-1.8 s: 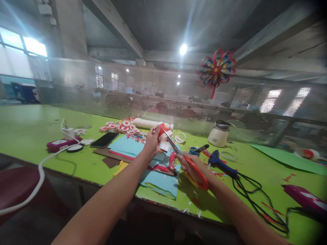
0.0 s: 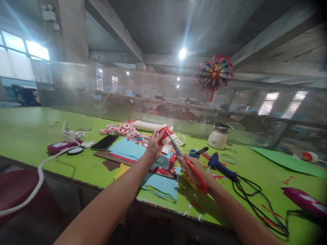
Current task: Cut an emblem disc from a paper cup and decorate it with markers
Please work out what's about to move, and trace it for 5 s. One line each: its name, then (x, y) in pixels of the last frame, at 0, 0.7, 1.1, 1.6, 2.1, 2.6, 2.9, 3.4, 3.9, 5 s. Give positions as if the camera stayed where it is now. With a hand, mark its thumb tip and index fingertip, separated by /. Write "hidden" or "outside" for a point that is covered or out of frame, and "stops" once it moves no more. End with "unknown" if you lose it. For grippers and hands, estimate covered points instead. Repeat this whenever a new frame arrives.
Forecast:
red-handled scissors: (186, 163) (185, 162) (186, 162) (187, 162) (190, 161) (193, 156) (189, 159) (186, 161) (186, 159) (189, 163)
red and white paper cup: (166, 135) (167, 134) (167, 135) (167, 135) (166, 138) (160, 129) (161, 128) (166, 131) (171, 134) (169, 134)
left hand: (165, 131)/(164, 129) (166, 132)/(165, 128) (166, 132)/(166, 129) (166, 132)/(165, 130) (162, 131)/(164, 132) (157, 125)/(154, 125) (161, 131)/(156, 124) (166, 136)/(162, 128) (169, 138)/(167, 131) (166, 135)/(165, 128)
right hand: (178, 157)/(182, 167) (178, 157)/(182, 167) (178, 157)/(182, 167) (177, 157)/(181, 167) (181, 161)/(179, 160) (185, 154)/(184, 158) (180, 157)/(181, 155) (178, 159)/(181, 159) (182, 159)/(184, 151) (189, 160)/(181, 157)

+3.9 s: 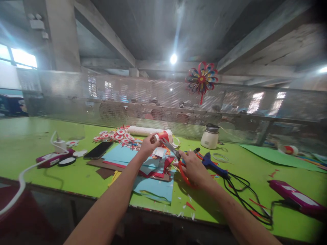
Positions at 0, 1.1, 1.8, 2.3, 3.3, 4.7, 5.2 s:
left hand: (162, 142)/(160, 135) (159, 139)/(158, 132) (161, 141)/(160, 133) (161, 139)/(160, 135) (158, 137)/(160, 136) (158, 138)/(160, 138) unknown
right hand: (176, 162)/(178, 153) (182, 162)/(175, 159) stops

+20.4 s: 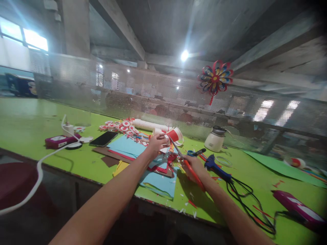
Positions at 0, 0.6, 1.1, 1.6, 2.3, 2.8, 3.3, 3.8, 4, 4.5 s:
red-handled scissors: (185, 162) (186, 162) (185, 162) (185, 162) (185, 162) (185, 161) (184, 164) (182, 165) (181, 166) (182, 169)
red and white paper cup: (173, 135) (174, 136) (172, 133) (173, 134) (175, 135) (181, 148) stops
round paper cup base disc: hidden hidden hidden hidden hidden (165, 137) (161, 137) (163, 138) (166, 138) (173, 137)
left hand: (165, 133)/(167, 133) (165, 134)/(167, 133) (165, 134)/(167, 133) (166, 135)/(167, 134) (168, 136)/(168, 135) (166, 135)/(167, 134) (158, 130)/(162, 131) (162, 133)/(164, 133) (164, 133)/(167, 134) (169, 134)/(171, 134)

